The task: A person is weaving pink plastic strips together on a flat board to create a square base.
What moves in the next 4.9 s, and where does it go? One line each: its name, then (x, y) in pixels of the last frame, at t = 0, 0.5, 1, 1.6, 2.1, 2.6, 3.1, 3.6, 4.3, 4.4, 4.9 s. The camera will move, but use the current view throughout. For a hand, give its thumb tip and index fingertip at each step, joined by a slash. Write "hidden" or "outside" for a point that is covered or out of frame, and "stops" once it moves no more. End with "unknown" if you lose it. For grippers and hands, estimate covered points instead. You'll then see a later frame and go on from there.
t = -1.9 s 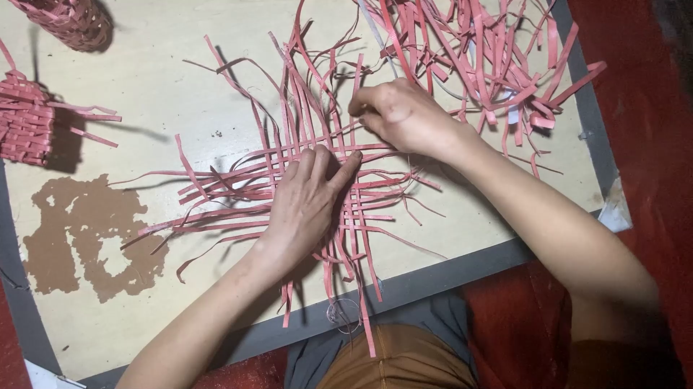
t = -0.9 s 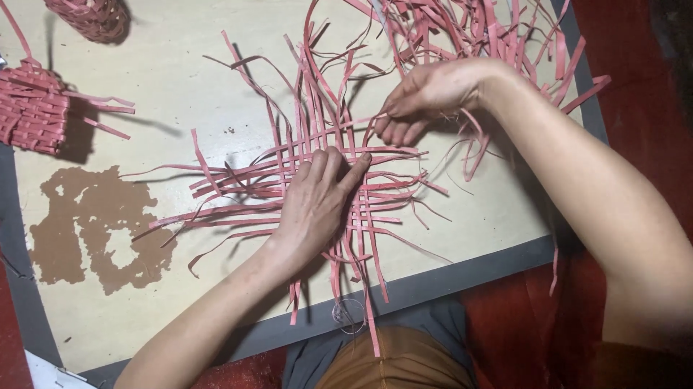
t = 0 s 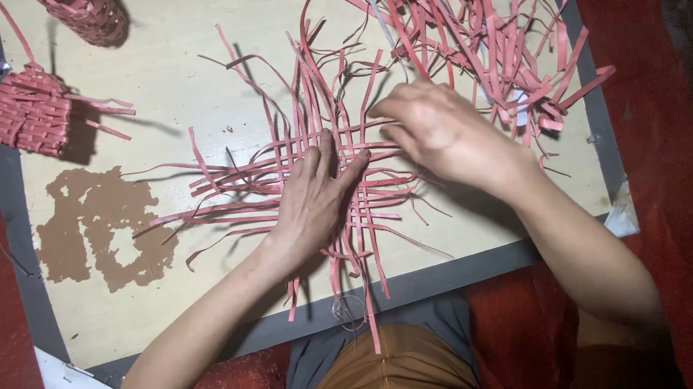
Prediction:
long thin pink plastic strip: (370, 124) (361, 128) (365, 126) (366, 126) (362, 138) (359, 143) (343, 144) (327, 140) stops
left hand: (334, 185)/(363, 154) (273, 185)/(284, 152) (258, 154)/(253, 148) (270, 149)/(264, 149) (263, 151)/(258, 156) (259, 147)/(255, 149) (249, 151)/(249, 162) (223, 134)/(225, 118) (316, 203)/(297, 160) (313, 205)/(296, 158) (316, 182)/(297, 144)
right hand: (393, 138)/(383, 127) (346, 177)/(337, 155) (342, 191)/(335, 167) (342, 175)/(337, 155) (341, 177)/(330, 143) (342, 180)/(329, 144) (347, 178)/(327, 144) (351, 180)/(332, 140) (358, 197)/(342, 155) (351, 191)/(339, 149) (341, 192)/(338, 151)

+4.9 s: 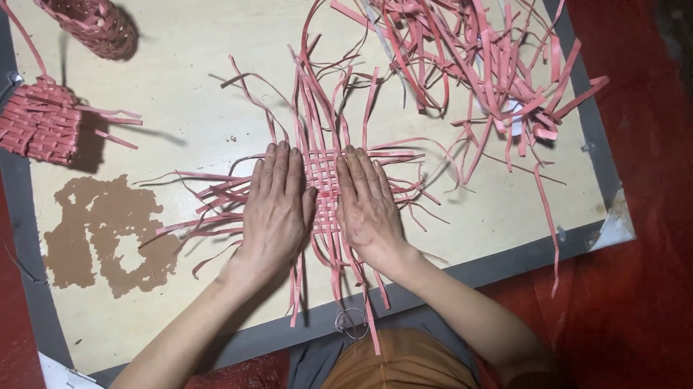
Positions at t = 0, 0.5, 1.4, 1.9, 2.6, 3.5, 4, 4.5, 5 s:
left hand: (316, 190)/(299, 154) (317, 190)/(299, 157) (314, 188)/(300, 164) (315, 188)/(299, 164) (315, 189)/(300, 163) (313, 191)/(305, 172) (325, 201)/(314, 174) (324, 205)/(324, 173) (325, 206)/(325, 174)
right hand: (341, 201)/(338, 160) (342, 201)/(340, 161) (345, 200)/(330, 157) (344, 201)/(329, 158) (347, 201)/(332, 160) (346, 199)/(340, 170) (363, 202)/(353, 177) (368, 185)/(358, 164) (368, 186)/(363, 175)

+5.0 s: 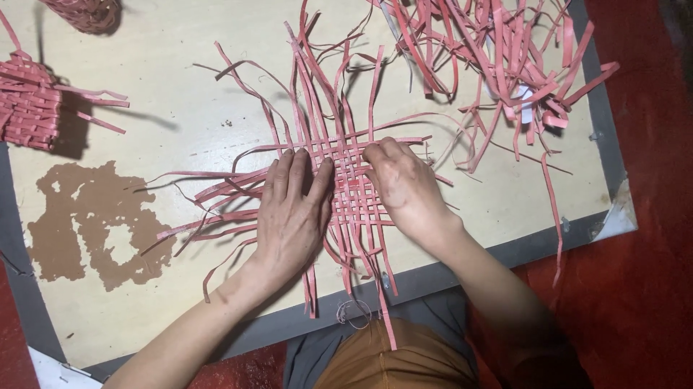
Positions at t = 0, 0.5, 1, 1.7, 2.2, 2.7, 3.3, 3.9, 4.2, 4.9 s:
left hand: (328, 196)/(328, 162) (328, 195)/(325, 157) (328, 196)/(326, 162) (325, 195)/(327, 157) (327, 195)/(319, 153) (326, 194)/(316, 155) (329, 195)/(310, 144) stops
right hand: (372, 175)/(367, 163) (372, 174)/(367, 150) (372, 175)/(363, 157) (373, 177)/(364, 157) (376, 176)/(363, 152) (375, 178)/(365, 155) (358, 174)/(359, 137) (358, 170)/(349, 139) (357, 170)/(350, 141) (358, 172)/(351, 146)

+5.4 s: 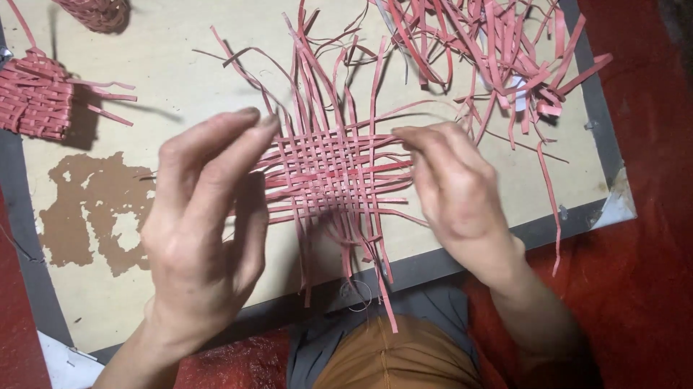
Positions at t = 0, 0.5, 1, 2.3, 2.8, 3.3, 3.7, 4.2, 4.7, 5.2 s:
long thin pink plastic strip: (328, 131) (355, 124) (362, 122) (362, 127) (362, 129) (325, 132) (331, 131) stops
left hand: (240, 168)/(260, 126) (339, 160)/(346, 125) (346, 172)/(349, 125) (345, 179)/(350, 133) (346, 177)/(350, 123) (236, 173)/(268, 121) (279, 157)/(284, 136) (279, 157)/(288, 137) (308, 177)/(297, 141) (306, 179)/(297, 144)
right hand: (415, 154)/(401, 132) (360, 160)/(357, 124) (376, 171)/(376, 133) (371, 175)/(365, 135) (370, 174)/(364, 130) (368, 170)/(363, 128) (370, 176)/(366, 131) (371, 175)/(366, 131) (376, 173)/(348, 136) (372, 174)/(355, 135)

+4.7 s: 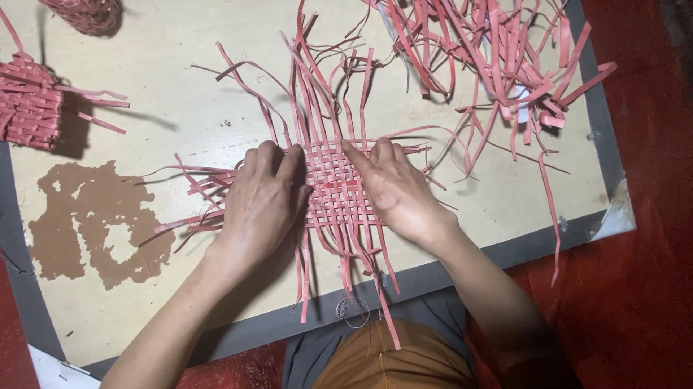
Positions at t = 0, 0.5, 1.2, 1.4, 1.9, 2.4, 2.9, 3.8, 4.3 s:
left hand: (307, 190)/(296, 152) (305, 191)/(296, 155) (303, 193)/(297, 158) (291, 194)/(296, 164) (265, 196)/(290, 158) (301, 189)/(309, 146) (302, 192)/(328, 149) (301, 190)/(336, 150) (301, 191)/(336, 149)
right hand: (377, 185)/(349, 147) (373, 186)/(356, 146) (373, 188)/(353, 148) (375, 190)/(350, 151) (373, 170)/(360, 143) (354, 170)/(347, 140) (352, 168)/(350, 143) (371, 187)/(371, 152) (363, 188)/(367, 149)

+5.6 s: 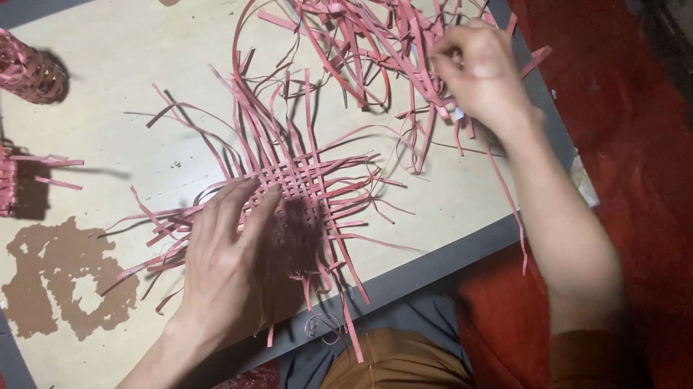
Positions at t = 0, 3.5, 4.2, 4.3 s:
pile of loose pink strips: (406, 49) (419, 42) (396, 36) (383, 39)
left hand: (230, 235)/(270, 187) outside (221, 162)/(233, 138) (221, 149)/(234, 116)
right hand: (441, 56)/(431, 57) (439, 5)/outside outside outside

